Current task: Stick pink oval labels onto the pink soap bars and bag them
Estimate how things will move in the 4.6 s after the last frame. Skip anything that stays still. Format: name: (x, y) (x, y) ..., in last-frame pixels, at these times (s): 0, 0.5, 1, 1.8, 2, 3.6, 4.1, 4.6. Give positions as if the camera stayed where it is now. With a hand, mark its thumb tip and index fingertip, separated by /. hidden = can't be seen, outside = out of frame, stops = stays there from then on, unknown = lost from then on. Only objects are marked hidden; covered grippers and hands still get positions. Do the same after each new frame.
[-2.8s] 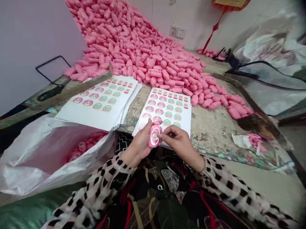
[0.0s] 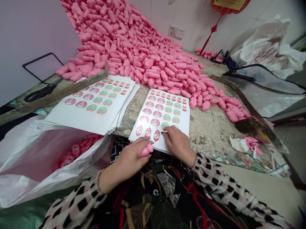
pink soap bar: (147, 150) (153, 153) (154, 153) (152, 153) (143, 153) hidden hidden hidden
pink soap bar: hidden hidden hidden hidden hidden (207, 100) (199, 100) (146, 154)
pink oval label: (157, 135) (157, 135) (157, 135) (159, 128) (162, 126) hidden hidden hidden
left hand: (149, 155)/(154, 147) (150, 154)/(161, 142) (150, 153)/(162, 141) (148, 155)/(160, 142) (149, 155)/(151, 136) unknown
right hand: (165, 133)/(163, 131) (165, 134)/(164, 135) (164, 136)/(163, 138) (162, 127)/(166, 130) (165, 125)/(168, 128) (204, 102)/(209, 101) (203, 104)/(202, 102) (152, 153)/(148, 147)

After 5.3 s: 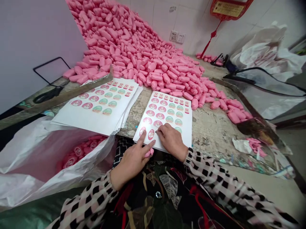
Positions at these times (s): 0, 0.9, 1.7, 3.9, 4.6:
pink soap bar: (149, 153) (150, 152) (135, 147) hidden hidden
pink soap bar: hidden hidden hidden (182, 112) (137, 148)
pink oval label: (151, 134) (151, 134) (156, 123) hidden hidden
left hand: (150, 154)/(154, 142) (150, 152)/(157, 140) (132, 134)/(143, 131) (117, 137)/(118, 120) (144, 151)/(144, 146)
right hand: (158, 131)/(159, 132) (154, 133)/(157, 136) (158, 123)/(163, 126) (187, 113)/(182, 110) (151, 129)/(150, 131)

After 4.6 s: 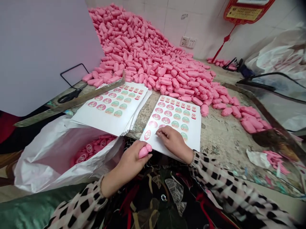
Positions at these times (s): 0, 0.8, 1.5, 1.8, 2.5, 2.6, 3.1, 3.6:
pink soap bar: (145, 151) (149, 152) (152, 153) (153, 153) (153, 154) (151, 155) (142, 145) (144, 146)
pink oval label: (148, 135) (148, 135) (148, 135) (149, 136) (149, 130) (151, 129) (140, 145) (144, 147)
left hand: (151, 154)/(151, 149) (148, 154)/(153, 140) (152, 155)/(156, 140) (152, 154)/(156, 140) (152, 154)/(156, 141) (152, 156)/(156, 142) (138, 128)/(149, 135) (141, 129)/(151, 137)
right hand: (159, 133)/(157, 134) (157, 133)/(158, 134) (157, 134)/(157, 136) (154, 134)/(157, 137) (153, 129)/(158, 130) (155, 127)/(161, 129) (147, 143)/(153, 144) (148, 144)/(153, 144)

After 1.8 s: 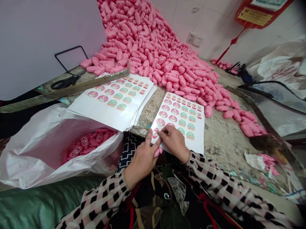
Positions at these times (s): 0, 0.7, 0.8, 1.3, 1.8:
pink soap bar: (158, 151) (158, 151) (156, 153) (150, 142) (152, 144)
pink oval label: (155, 133) (158, 128) (160, 126) (153, 144) (154, 145)
left hand: (157, 152)/(162, 137) (157, 152)/(162, 138) (158, 154)/(162, 140) (146, 125)/(158, 133) (150, 126)/(160, 134)
right hand: (160, 131)/(162, 135) (161, 126)/(165, 128) (163, 125)/(168, 127) (158, 141)/(163, 142) (158, 142)/(162, 142)

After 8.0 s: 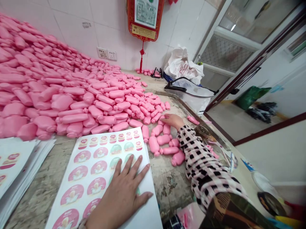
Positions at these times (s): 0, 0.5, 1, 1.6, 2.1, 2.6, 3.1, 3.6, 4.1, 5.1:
pink soap bar: hidden hidden hidden (151, 149) (151, 149) (151, 149) (151, 149) (151, 149) (149, 156) (138, 207)
white sticker sheet: (105, 181) (105, 181) (105, 181) (105, 181) (105, 181) (105, 181) (105, 181) (105, 181) (113, 181) (93, 212)
pink soap bar: (178, 158) (178, 158) (178, 158) (165, 169) stops
pink soap bar: hidden (182, 166) (182, 166) (175, 175) (176, 172) stops
pink soap bar: (193, 120) (185, 120) (177, 120) (173, 148) (168, 148) (168, 148) (168, 148) hidden hidden hidden
left hand: (149, 194)/(150, 166) (150, 195)/(150, 166) (150, 194)/(151, 166) (149, 193)/(150, 164) (148, 195)/(150, 167) (150, 199)/(150, 166) (152, 196)/(150, 167) (150, 209)/(149, 173) outside/(69, 209) outside

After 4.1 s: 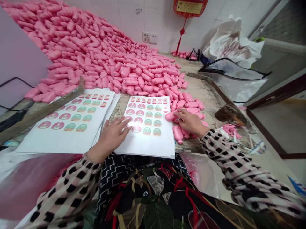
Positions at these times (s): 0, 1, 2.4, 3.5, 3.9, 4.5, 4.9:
pink soap bar: (172, 116) (165, 123) (169, 117) (164, 125) stops
white sticker sheet: (147, 125) (137, 131) (71, 120) stops
left hand: (130, 127)/(131, 119) (115, 149)/(119, 149) (68, 150)/(64, 144) (166, 129)/(169, 121) (166, 130)/(169, 122) (165, 130)/(170, 123) (165, 130)/(171, 123)
right hand: (179, 120)/(174, 114) (138, 171)/(130, 164) (165, 119)/(170, 111) (174, 114)/(173, 115) (173, 114)/(172, 116) stops

